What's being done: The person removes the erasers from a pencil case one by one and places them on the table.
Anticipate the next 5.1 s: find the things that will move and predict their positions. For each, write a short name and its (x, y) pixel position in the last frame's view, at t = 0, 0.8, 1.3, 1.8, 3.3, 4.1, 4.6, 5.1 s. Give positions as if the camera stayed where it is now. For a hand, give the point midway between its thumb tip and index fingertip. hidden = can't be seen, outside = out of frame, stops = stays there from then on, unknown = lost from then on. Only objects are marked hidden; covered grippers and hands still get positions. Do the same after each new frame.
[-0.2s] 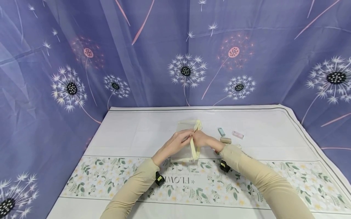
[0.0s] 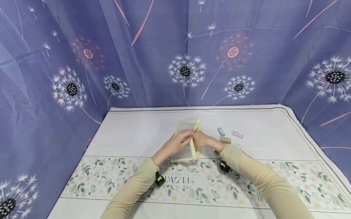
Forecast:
white eraser: hidden hidden (197, 142) (200, 142) (209, 138) (212, 136) (214, 134) (218, 131)
right hand: (194, 142) (196, 142) (198, 143) (202, 143) (212, 138) (214, 137) (217, 134) (221, 132)

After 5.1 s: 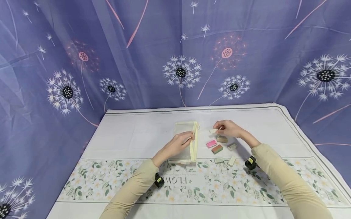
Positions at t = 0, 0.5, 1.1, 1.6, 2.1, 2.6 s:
white eraser: (214, 131) (216, 130) (218, 129) (219, 127) (222, 127) hidden
right hand: (217, 131) (219, 130) (221, 129) (223, 128) (226, 127) unknown

